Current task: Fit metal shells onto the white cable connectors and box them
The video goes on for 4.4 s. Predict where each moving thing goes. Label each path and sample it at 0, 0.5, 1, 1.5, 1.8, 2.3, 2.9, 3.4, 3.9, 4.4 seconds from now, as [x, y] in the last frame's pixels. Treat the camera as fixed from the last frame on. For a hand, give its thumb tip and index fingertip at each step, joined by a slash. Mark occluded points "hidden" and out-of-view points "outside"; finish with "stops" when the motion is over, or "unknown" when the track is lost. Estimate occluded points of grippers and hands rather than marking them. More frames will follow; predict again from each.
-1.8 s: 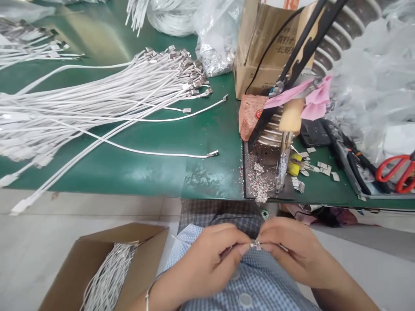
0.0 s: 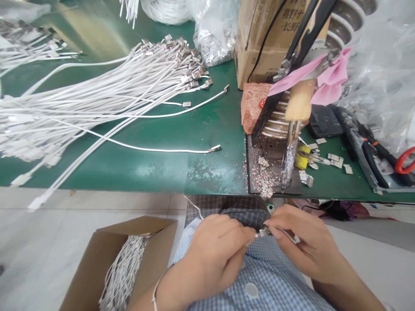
white cable with metal connector: [257, 234] [257, 234] [262, 219] [269, 207] [275, 198] [278, 196] [277, 196] [274, 199] [274, 196] [236, 219]
left hand: [242, 239]/[256, 238] [245, 238]/[258, 239] [253, 224]/[261, 226] [261, 213]/[271, 216] [268, 205]/[276, 206] [272, 202]/[279, 204] [271, 202]/[279, 204] [267, 205]/[276, 209] [268, 203]/[275, 204] [229, 226]/[236, 228]
right hand: [273, 230]/[266, 231] [272, 231]/[267, 232] [284, 228]/[281, 231] [286, 217]/[287, 218] [291, 207]/[296, 210] [291, 203]/[297, 205] [289, 201]/[293, 203] [286, 207]/[292, 210] [288, 204]/[294, 211] [285, 229]/[291, 237]

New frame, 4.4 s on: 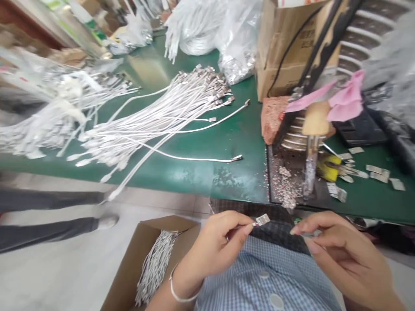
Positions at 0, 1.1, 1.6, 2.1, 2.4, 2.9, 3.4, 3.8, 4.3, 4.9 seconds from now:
white cable with metal connector: [255, 224] hidden [245, 238] [244, 234] [246, 236] [248, 237] stops
red-handled scissors: hidden hidden hidden [339, 298] [282, 287] [279, 280] [279, 279] [281, 279] stops

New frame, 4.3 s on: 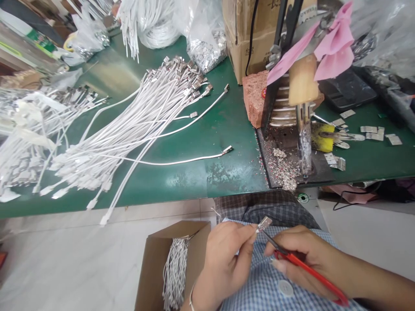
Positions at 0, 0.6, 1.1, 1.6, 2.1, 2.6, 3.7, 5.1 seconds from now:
white cable with metal connector: [259, 230] [259, 228] [261, 231] [256, 226] [258, 220] [259, 220] [261, 220] [257, 219]
red-handled scissors: [300, 263] [300, 263] [301, 265] [310, 265] [299, 265] [300, 263] [302, 262] [303, 279]
right hand: [275, 265]/[268, 264] [276, 263]/[271, 265] [275, 265]/[272, 269] [282, 263]/[276, 263] [271, 264]/[270, 271] [273, 260]/[271, 269] [276, 259]/[270, 269] [279, 289]/[273, 281]

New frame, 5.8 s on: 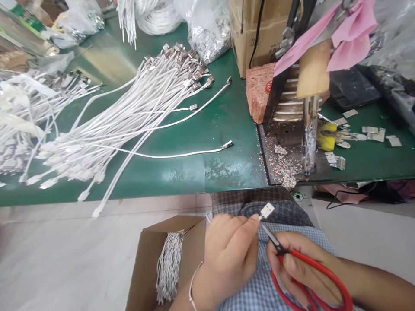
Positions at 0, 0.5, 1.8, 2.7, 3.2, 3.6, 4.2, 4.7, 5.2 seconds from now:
white cable with metal connector: [261, 217] [262, 217] [262, 219] [265, 224] [263, 221] [261, 220] [260, 219] [260, 219] [248, 224]
red-handled scissors: [300, 268] [301, 266] [305, 266] [308, 264] [293, 244] [292, 243] [289, 227] [295, 233] [311, 248]
left hand: [249, 227]/[261, 221] [250, 227]/[262, 222] [251, 228]/[261, 225] [257, 231]/[266, 229] [255, 230]/[263, 232] [254, 229]/[261, 230] [255, 227]/[261, 230] [254, 229]/[261, 230] [239, 232]/[247, 231]
right hand: [281, 256]/[274, 275] [277, 249]/[273, 270] [283, 249]/[278, 272] [308, 247]/[288, 274] [271, 249]/[273, 228] [271, 252]/[274, 225] [275, 223]/[275, 212] [279, 232]/[280, 221] [294, 264]/[281, 236]

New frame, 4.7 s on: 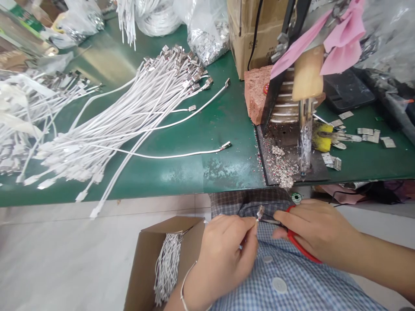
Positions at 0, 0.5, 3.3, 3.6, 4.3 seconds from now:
white cable with metal connector: [257, 219] [246, 224] hidden hidden hidden
red-handled scissors: [292, 233] [307, 248] hidden hidden hidden
pair of white cables with metal connectors: [152, 156] [152, 156] [203, 209] [234, 218] [254, 222]
left hand: [252, 229]/[258, 230] [237, 232]/[245, 231] [191, 245]/[196, 255] [235, 261]/[236, 251] [257, 224]/[270, 233]
right hand: [276, 231]/[278, 221] [291, 263]/[278, 236] unknown

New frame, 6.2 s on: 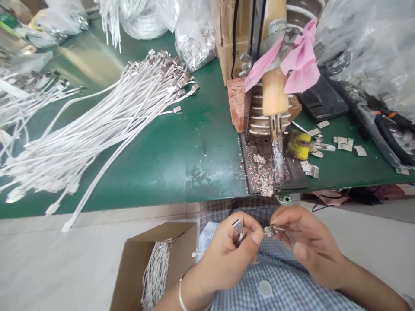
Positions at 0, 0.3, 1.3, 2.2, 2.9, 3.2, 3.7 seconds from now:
pair of white cables with metal connectors: [253, 232] [255, 217] [264, 196] [263, 194] [264, 194] [261, 199] [261, 210]
left hand: [261, 229]/[259, 239] [263, 214]/[260, 224] [272, 194]/[270, 202] [272, 192]/[271, 202] [274, 191]/[271, 202] [271, 194]/[269, 204] [270, 205]/[267, 212]
right hand: [294, 239]/[278, 228] [296, 224]/[286, 224] [292, 206]/[291, 210] [292, 204]/[289, 207] [289, 202]/[286, 205] [288, 204]/[285, 208] [295, 213]/[292, 217]

